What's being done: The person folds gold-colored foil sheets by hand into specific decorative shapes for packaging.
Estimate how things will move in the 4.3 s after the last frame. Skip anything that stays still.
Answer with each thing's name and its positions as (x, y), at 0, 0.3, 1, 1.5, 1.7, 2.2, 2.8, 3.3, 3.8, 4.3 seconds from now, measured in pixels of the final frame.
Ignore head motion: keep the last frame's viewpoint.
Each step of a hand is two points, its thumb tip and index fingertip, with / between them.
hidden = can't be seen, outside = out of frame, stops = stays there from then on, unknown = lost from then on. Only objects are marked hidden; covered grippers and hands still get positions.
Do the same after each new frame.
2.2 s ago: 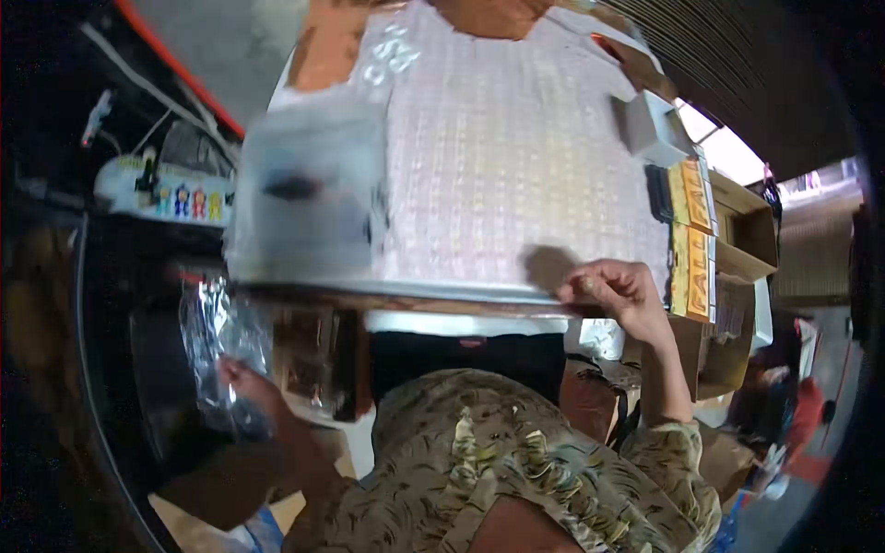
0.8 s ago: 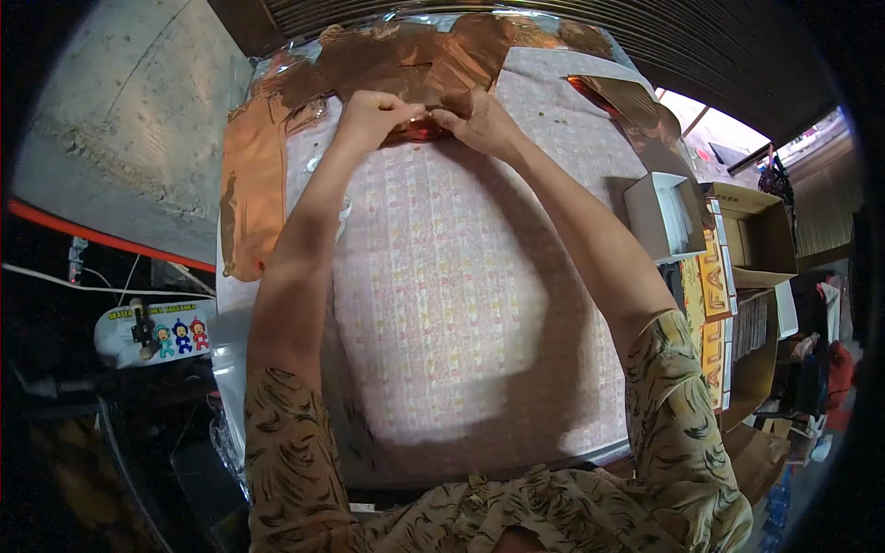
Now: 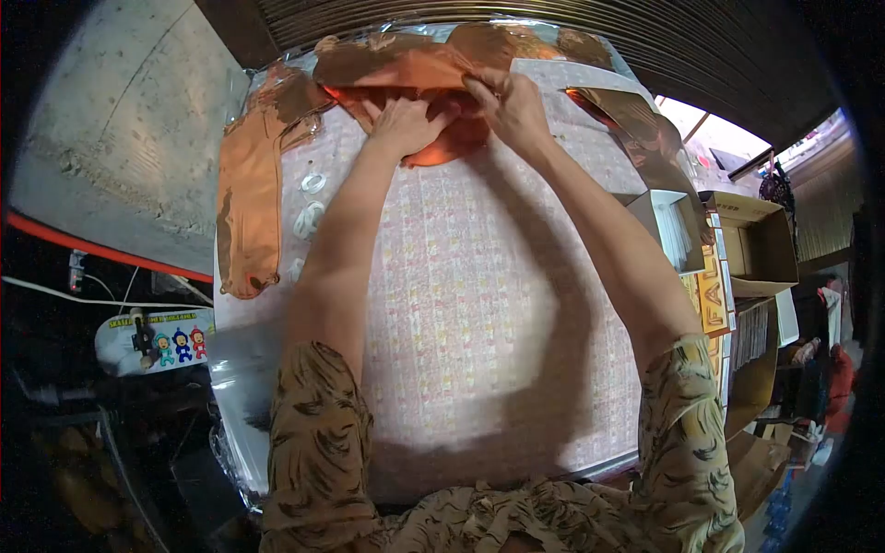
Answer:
gold foil letter A balloon: (422, 72) (474, 171) (494, 354) (484, 346) (486, 350) (474, 359) stops
left hand: (453, 113)/(429, 100) (422, 93)/(431, 76) (304, 162)/(314, 151) (219, 278)/(219, 266) (233, 275)/(230, 260) (244, 273)/(240, 260) (238, 235)/(241, 243) (233, 227)/(238, 230) (237, 276)/(238, 264) (235, 240)/(240, 240)
right hand: (468, 83)/(465, 80) (533, 251)/(520, 239) (529, 463)/(524, 444) (451, 388)/(443, 339) (451, 389)/(451, 340) (326, 303)/(305, 266) (253, 273)/(245, 257) (241, 273)/(249, 247) (243, 211)/(266, 217) (246, 226)/(256, 226)

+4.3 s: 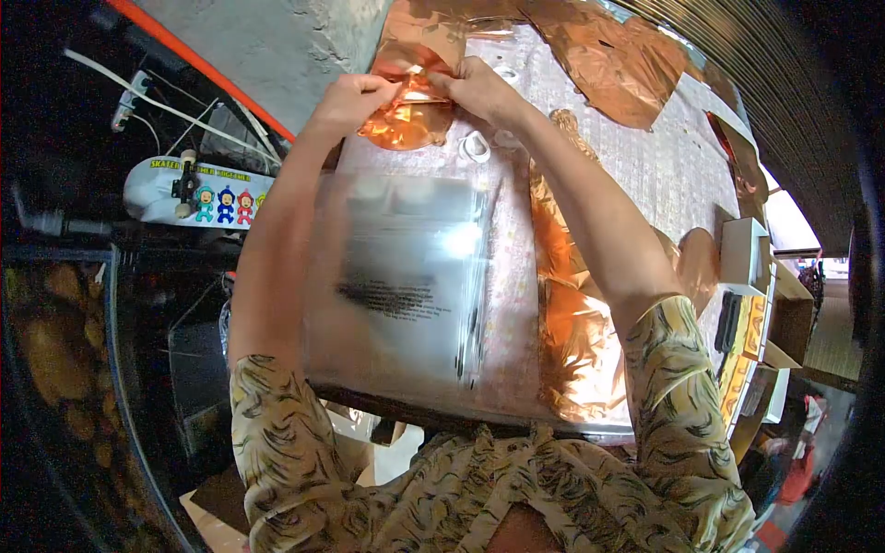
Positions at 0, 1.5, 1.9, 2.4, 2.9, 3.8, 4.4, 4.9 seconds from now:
gold foil letter A balloon: (588, 297) (588, 297) (588, 297) (588, 297) (603, 291) (559, 266) stops
gold foil letter L balloon: (418, 66) (418, 52) (434, 5) hidden hidden (640, 248) (636, 255) (632, 255)
left hand: (396, 91)/(395, 96) (397, 75)/(379, 65) (406, 70)/(394, 57) unknown
right hand: (424, 80)/(426, 87) (416, 81)/(429, 64) outside unknown

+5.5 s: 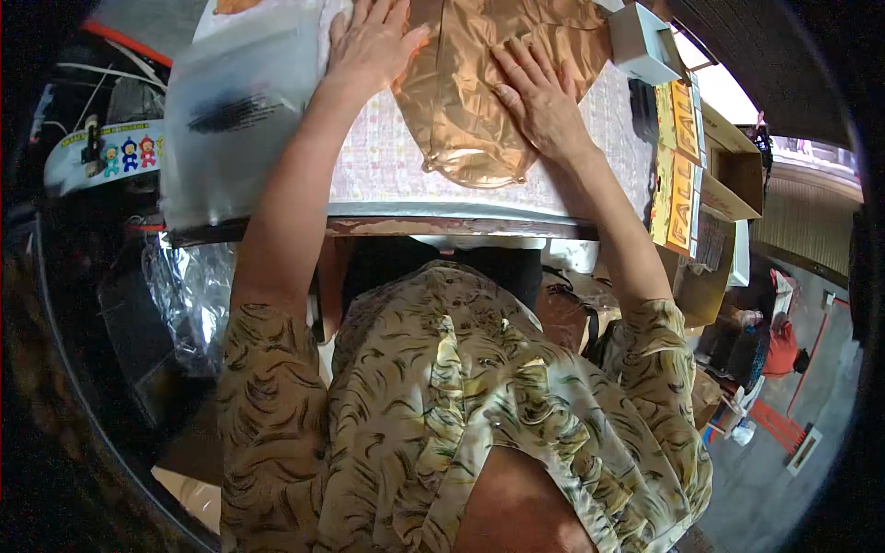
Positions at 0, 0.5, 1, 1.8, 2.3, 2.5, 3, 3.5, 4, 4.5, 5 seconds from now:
gold foil letter A balloon: (422, 83) (418, 78) (441, 70) (448, 74) stops
gold foil letter L balloon: (484, 69) (493, 56) (506, 48) (522, 55) stops
gold foil letter F balloon: outside outside outside outside (637, 4) (631, 5) (625, 6) outside (652, 40) (650, 48) (657, 45)
left hand: (418, 34)/(401, 1) (429, 27)/outside (472, 52)/(469, 19) (494, 10)/outside outside outside outside (679, 50)/(677, 44) (680, 43)/(674, 35) (662, 66)/(661, 46) (680, 46)/(671, 43)
right hand: (500, 90)/(500, 48) (496, 96)/(496, 51) (496, 94)/(504, 51) (542, 90)/(557, 49) (678, 75)/(685, 60) (671, 75)/(675, 61) (672, 76)/(675, 63) (690, 65)/(689, 57) (708, 67)/(707, 61) (693, 78)/(690, 70) (705, 76)/(705, 65)

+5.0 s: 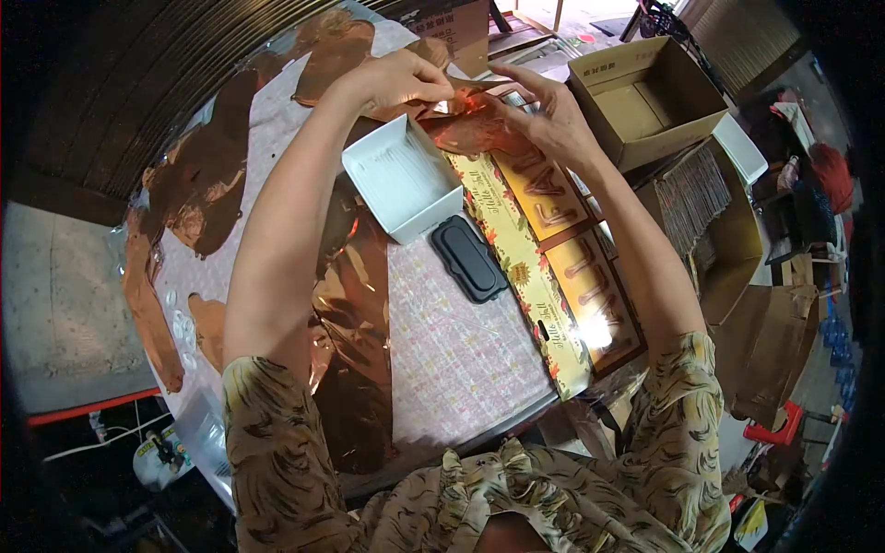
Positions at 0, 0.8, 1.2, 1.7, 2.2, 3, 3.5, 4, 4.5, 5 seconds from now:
gold foil letter F balloon: (456, 94) (442, 58) (383, 70) (311, 44) (155, 87) (138, 499) outside (293, 510) (301, 377) (290, 447)
left hand: (449, 98)/(445, 101) (424, 64)/(395, 76) (355, 29)/(353, 35) outside unknown
right hand: (506, 98)/(495, 80) (511, 65)/(509, 60) (455, 69)/(450, 60) (382, 127)/(373, 83) (393, 127)/(378, 86) unknown

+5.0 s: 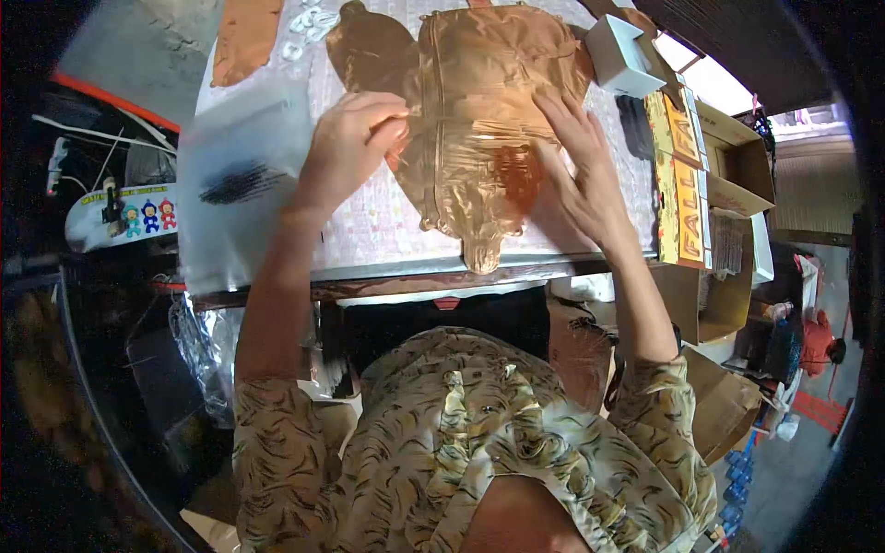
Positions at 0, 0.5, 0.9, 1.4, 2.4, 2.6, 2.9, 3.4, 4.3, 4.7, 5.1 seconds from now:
gold foil letter A balloon: (401, 118) (401, 118) (401, 118) (401, 118) (403, 111) (414, 109) (441, 106) (452, 97) (461, 117) stops
gold foil letter F balloon: (484, 122) (476, 117) (470, 117) (470, 120) (484, 121) (489, 118) (495, 115) (500, 120) (496, 132) stops
left hand: (398, 121)/(399, 110) (414, 140)/(416, 125) (411, 143)/(423, 123) (409, 142)/(422, 125) (393, 44)/(376, 59) (428, 39)/(412, 42) (421, 52)/(429, 40) (436, 87)/(443, 59) (438, 99)/(454, 64) (446, 119)/(457, 69) (450, 126)/(458, 68)
right hand: (531, 153)/(534, 103) (474, 125)/(481, 88) (462, 128)/(473, 91) stops

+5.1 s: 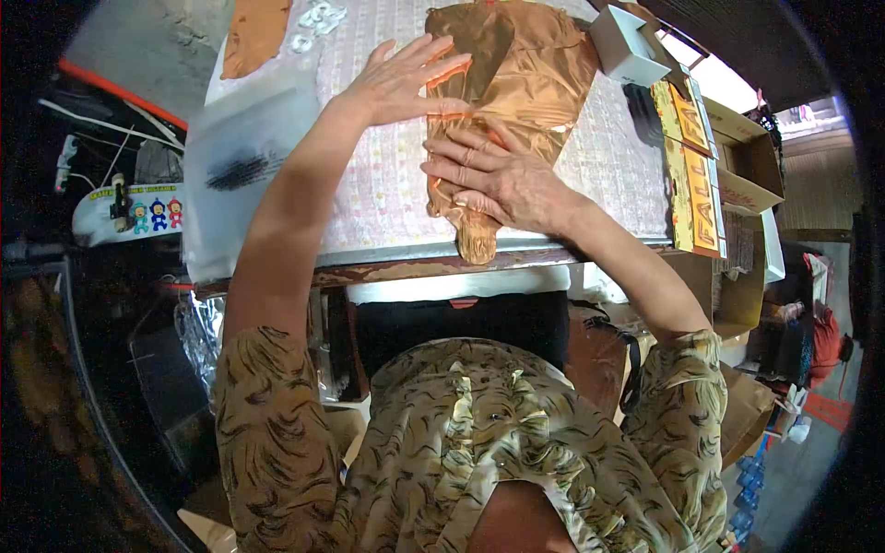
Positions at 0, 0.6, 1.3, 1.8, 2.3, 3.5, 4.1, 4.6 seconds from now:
gold foil letter A balloon: (463, 108) (482, 94) (487, 98) (481, 114) stops
gold foil letter F balloon: (505, 118) (522, 106) (522, 107) (511, 126) (508, 126) (502, 132) stops
left hand: (459, 113)/(465, 57) (488, 63)/(484, 33) (500, 76)/(497, 39) (505, 79)/(506, 44) (501, 76)/(501, 45) (501, 79)/(502, 46) (503, 78)/(501, 44) (499, 74)/(491, 44)
right hand: (457, 201)/(426, 162) (459, 204)/(430, 166) (466, 199)/(437, 163) (557, 30)/(576, 33) outside (526, 63)/(512, 34) (531, 63)/(505, 40) (536, 66)/(505, 35)

